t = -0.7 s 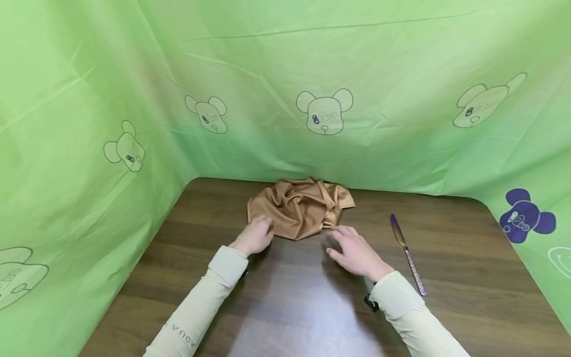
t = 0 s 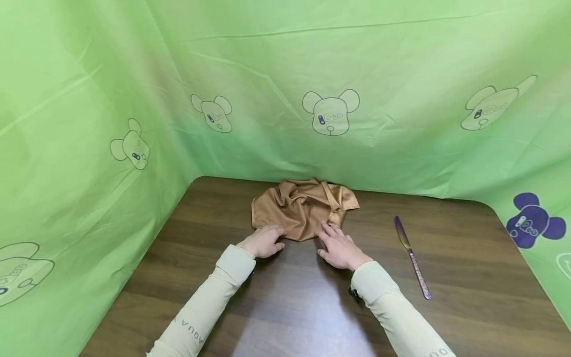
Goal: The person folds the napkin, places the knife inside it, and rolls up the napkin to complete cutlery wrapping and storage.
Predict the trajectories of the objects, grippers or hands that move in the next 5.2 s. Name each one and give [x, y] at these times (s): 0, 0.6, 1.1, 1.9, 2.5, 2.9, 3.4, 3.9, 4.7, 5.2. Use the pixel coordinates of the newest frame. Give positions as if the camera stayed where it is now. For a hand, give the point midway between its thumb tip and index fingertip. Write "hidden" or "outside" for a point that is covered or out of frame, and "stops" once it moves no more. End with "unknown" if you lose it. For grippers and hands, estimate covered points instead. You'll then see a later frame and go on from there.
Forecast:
brown satin napkin: [303, 209] [304, 211] [306, 213] [306, 211] [310, 225] [306, 229] [312, 236] [322, 250] [324, 253] [329, 262]
left hand: [290, 241] [289, 222] [297, 212] [293, 200] [309, 227] [287, 222] [285, 207] [264, 195] [280, 205] [288, 231]
right hand: [323, 242] [322, 246] [322, 251] [328, 240] [350, 215] [338, 236] [347, 251] [354, 256] [344, 246] [343, 257]

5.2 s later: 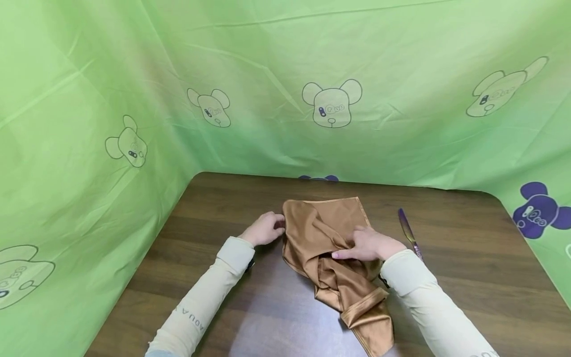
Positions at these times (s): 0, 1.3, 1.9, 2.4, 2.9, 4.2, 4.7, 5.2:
brown satin napkin: [333, 258] [328, 253] [326, 247] [325, 245] [323, 236] [323, 233] [323, 234] [318, 248]
left hand: [290, 228] [273, 226] [262, 217] [283, 219] [284, 215] [293, 255] [286, 251] [245, 238]
right hand: [347, 253] [378, 247] [383, 248] [371, 243] [370, 242] [354, 266] [357, 264] [386, 258]

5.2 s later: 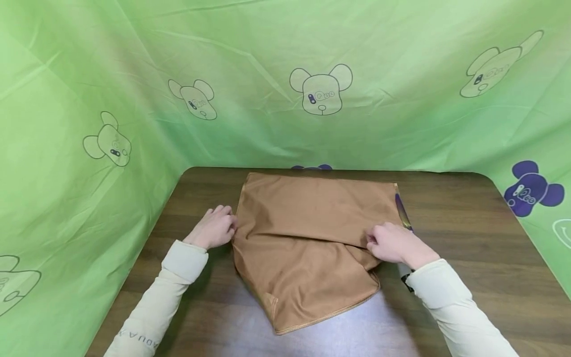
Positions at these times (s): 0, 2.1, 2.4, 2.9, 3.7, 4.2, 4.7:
brown satin napkin: [312, 240] [310, 243] [309, 245] [310, 247] [313, 251] stops
left hand: [239, 233] [262, 261] [270, 261] [268, 262] [253, 280] [223, 294] [250, 260]

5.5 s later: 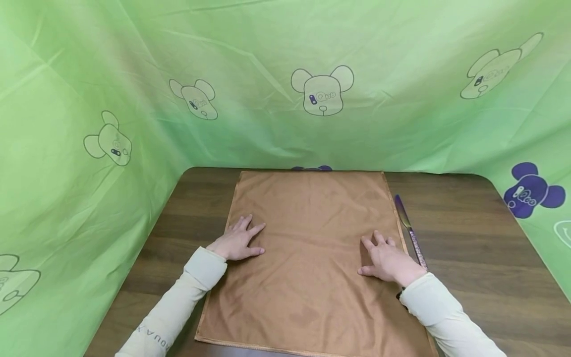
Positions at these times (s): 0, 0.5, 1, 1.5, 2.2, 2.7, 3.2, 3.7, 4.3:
left hand: [269, 238] [271, 238] [271, 242] [270, 245] [247, 275] [226, 311] [215, 326] [209, 326] [208, 325]

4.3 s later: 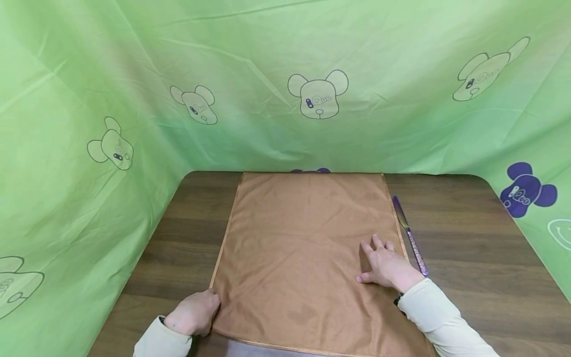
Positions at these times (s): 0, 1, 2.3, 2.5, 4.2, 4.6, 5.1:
left hand: [209, 325] [225, 293] [254, 261] [259, 257] [284, 242] [286, 240] [280, 258]
right hand: [366, 263] [366, 263] [364, 264] [358, 264] [294, 254] [299, 251] [306, 244]

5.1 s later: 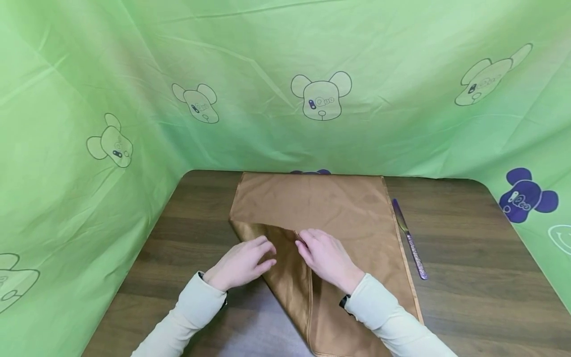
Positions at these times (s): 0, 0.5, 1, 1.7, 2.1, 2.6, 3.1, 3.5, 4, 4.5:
brown satin napkin: [319, 254] [321, 253] [323, 252] [325, 251] [327, 249] [328, 248] [330, 246] [333, 244] [336, 241] [339, 237]
left hand: [280, 259] [282, 275] [286, 271] [288, 258] [288, 258] [287, 257] [291, 256] [294, 259] [299, 260] [303, 259]
right hand: [306, 245] [317, 239] [324, 231] [334, 223] [339, 220] [341, 210] [346, 212] [349, 206] [353, 201] [359, 197]

